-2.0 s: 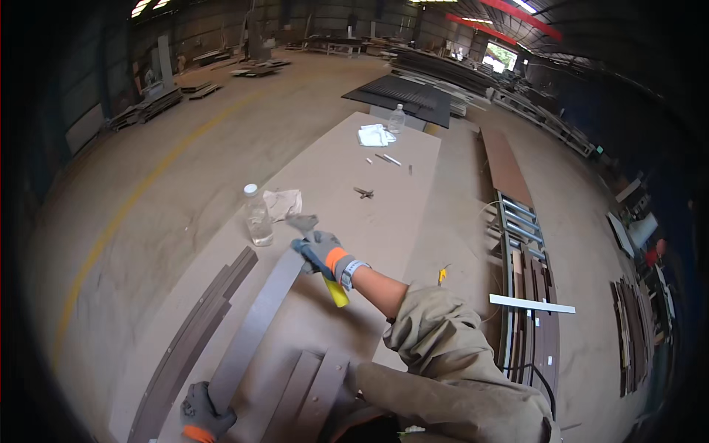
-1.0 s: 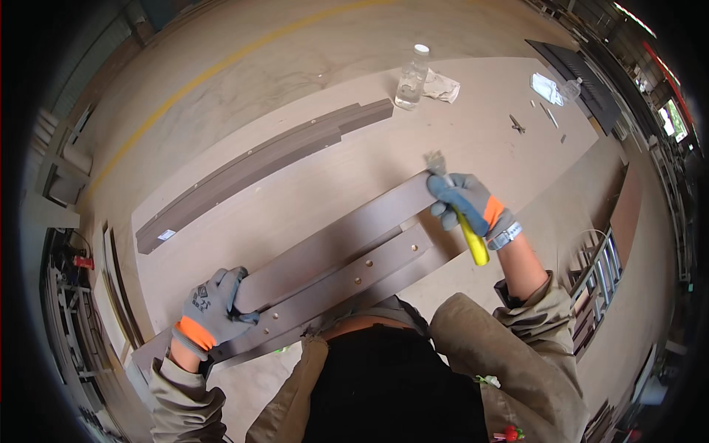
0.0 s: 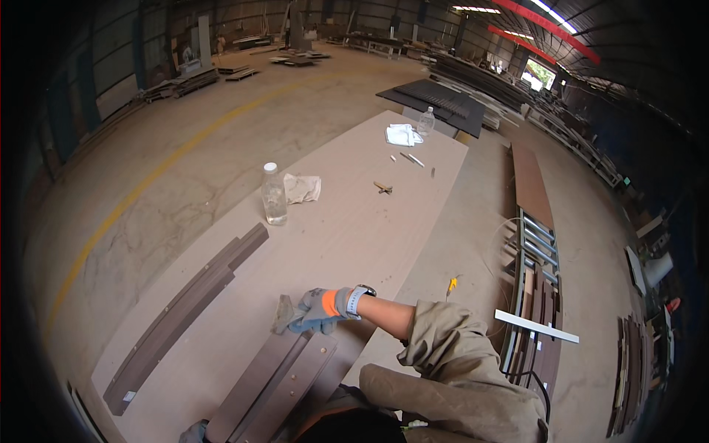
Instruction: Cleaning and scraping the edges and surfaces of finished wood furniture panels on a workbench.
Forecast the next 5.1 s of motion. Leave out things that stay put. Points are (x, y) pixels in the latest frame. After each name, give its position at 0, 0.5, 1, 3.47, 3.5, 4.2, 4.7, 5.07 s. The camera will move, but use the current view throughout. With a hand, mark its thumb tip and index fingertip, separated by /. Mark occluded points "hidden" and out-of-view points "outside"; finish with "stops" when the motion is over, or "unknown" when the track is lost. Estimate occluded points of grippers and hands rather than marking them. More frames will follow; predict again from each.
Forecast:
scraper with yellow handle: (299, 316) (310, 302) (338, 312) (283, 287) (282, 288) (265, 300) (259, 290) (276, 284)
long brown wood strip: (246, 390) (259, 398) (243, 413) (242, 432) stops
long brown wood strip with white label: (170, 334) (170, 334) (170, 334) (176, 364) (176, 364) (181, 365) (179, 369) (178, 363)
left hand: outside/(207, 423) outside/(212, 442) outside/(207, 432) (190, 375)/(176, 363) (190, 377)/(177, 365) (211, 360)/(199, 343) (214, 360)/(203, 346) (208, 370)/(189, 351)
right hand: (297, 330)/(308, 327) (292, 310)/(300, 311) (315, 310)/(323, 315) (267, 292)/(277, 292) (266, 293)/(275, 293) (247, 299)/(260, 307) (244, 293)/(256, 299) (270, 296)/(277, 285)

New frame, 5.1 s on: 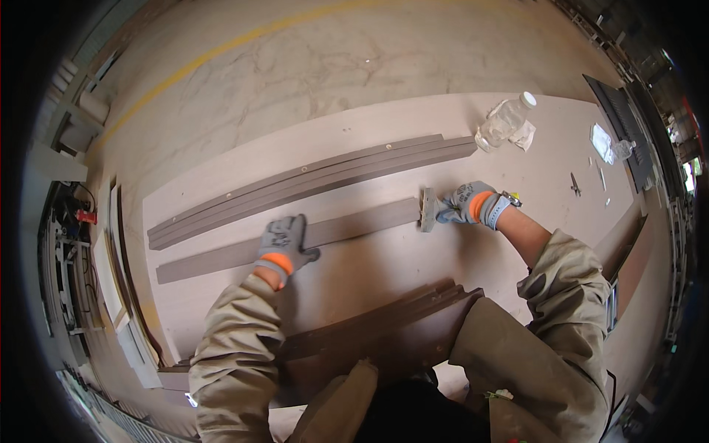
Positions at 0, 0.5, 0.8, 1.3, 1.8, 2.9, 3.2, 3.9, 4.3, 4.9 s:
scraper with yellow handle: (452, 208) (445, 207) (441, 207) (402, 211) (397, 204) (388, 217) (372, 220) (342, 225) (332, 229) (258, 250)
long brown wood strip with white label: (286, 239) (289, 241) (288, 243) (286, 242) (285, 242) (289, 242) (289, 243) (278, 246) (274, 250) (249, 252)
left hand: (312, 252)/(300, 219) (257, 270)/(247, 237) (260, 269)/(249, 237) (264, 266)/(252, 235) (268, 266)/(255, 236) (263, 268)/(251, 239) (269, 264)/(255, 237) (186, 278)/(157, 277) (190, 282)/(166, 279) (176, 283)/(179, 275)
right hand: (440, 218)/(449, 208) (432, 217)/(442, 207) (427, 218)/(437, 207) (390, 224)/(399, 210) (385, 219)/(393, 203) (377, 232)/(380, 211) (358, 239)/(366, 221) (325, 242)/(343, 227) (317, 248)/(336, 229) (248, 268)/(260, 250)

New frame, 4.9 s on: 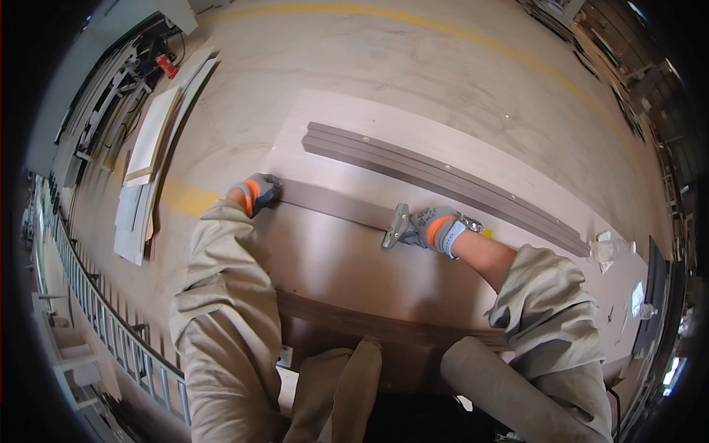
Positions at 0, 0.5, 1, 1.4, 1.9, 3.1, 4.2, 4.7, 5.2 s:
scraper with yellow handle: (422, 228) (414, 222) (414, 222) (404, 221) (375, 213) (342, 183) (569, 321) (561, 301) (537, 295)
long brown wood strip with white label: (382, 218) (381, 217) (382, 217) (381, 216) (378, 217) (375, 216) (424, 235) (426, 238) (441, 245)
left hand: (276, 194)/(281, 188) (277, 202)/(280, 196) (286, 194)/(281, 189) (285, 195)/(280, 189) (287, 191)/(281, 193) (292, 181)/(290, 189) (392, 243)/(403, 220) (399, 242)/(402, 223) (443, 260)/(453, 236)
right hand: (404, 238)/(417, 228) (391, 230)/(410, 223) (393, 232)/(411, 223) (384, 230)/(401, 223) (357, 222)/(372, 215) (326, 192)/(343, 178) (562, 318)/(564, 323) (556, 302)/(557, 305) (534, 285)/(531, 296)

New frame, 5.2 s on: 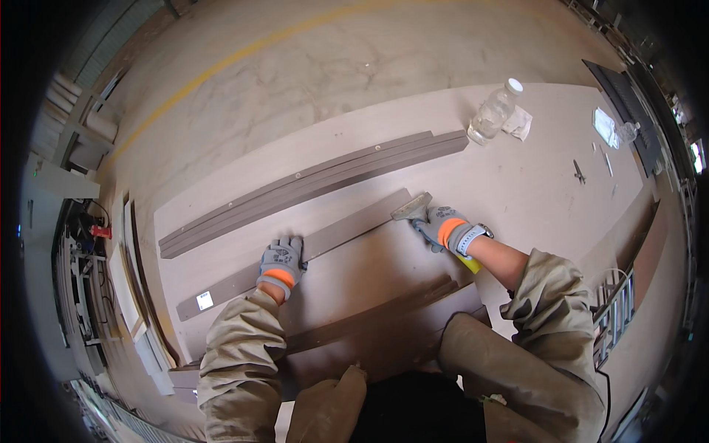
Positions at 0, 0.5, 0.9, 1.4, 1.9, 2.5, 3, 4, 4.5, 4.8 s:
scraper with yellow handle: (432, 227) (429, 208) (443, 205) (437, 200) (424, 204) (374, 219) (357, 230) (334, 241) (269, 267) (247, 277)
left hand: (303, 264)/(297, 238) (301, 263)/(298, 242) (296, 265)/(295, 245) (296, 265)/(294, 247) (296, 263)/(295, 246) (299, 256)/(300, 242) (285, 266)/(268, 252) (204, 298)/(195, 300) (207, 306)/(202, 302) (209, 297)/(204, 296)
right hand: (416, 222)/(428, 233) (413, 205)/(425, 218) (431, 214)/(445, 205) (424, 212)/(438, 198) (410, 218)/(422, 206) (365, 230)/(371, 223) (347, 240)/(354, 232) (314, 259)/(334, 243) (257, 278)/(272, 266) (236, 289)/(250, 276)

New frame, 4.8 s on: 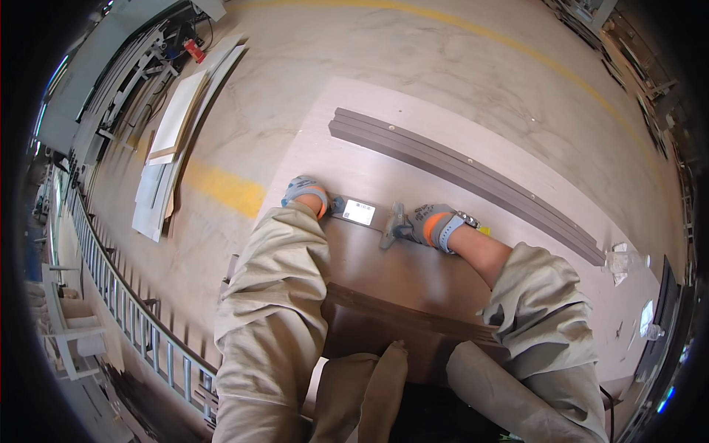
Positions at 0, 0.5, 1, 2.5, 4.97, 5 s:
scraper with yellow handle: (418, 228) (398, 223) (401, 223) (409, 204) (378, 225) (378, 225)
right hand: (400, 230)/(414, 228) (383, 222)/(402, 226) (387, 224)/(407, 228) (395, 202)/(420, 213) (365, 227)/(382, 225) (365, 227)/(382, 226)

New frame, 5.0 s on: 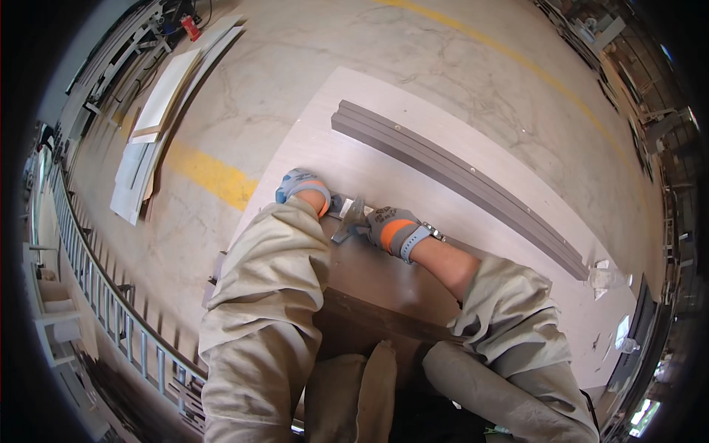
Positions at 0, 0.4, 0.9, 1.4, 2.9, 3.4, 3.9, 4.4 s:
scraper with yellow handle: (371, 226) (354, 220) (333, 211) (307, 203) (458, 262) (473, 275) (387, 245) (329, 209)
long brown wood strip with white label: (421, 244) (415, 237) (411, 234) (403, 226) (418, 238) (420, 238) (429, 236) (431, 237)
left hand: (309, 198)/(306, 190) (294, 209)/(293, 204) (269, 201)/(266, 197) (296, 191)/(286, 198) (284, 201)/(276, 197) (294, 192)/(285, 187) (313, 197)/(296, 193) (315, 195)/(302, 190)
right hand: (358, 228)/(375, 227) (340, 223)/(357, 218) (311, 211)/(333, 202) (292, 202)/(313, 198) (441, 268)/(461, 263) (458, 276)/(473, 276) (377, 250)/(393, 245) (314, 209)/(325, 199)

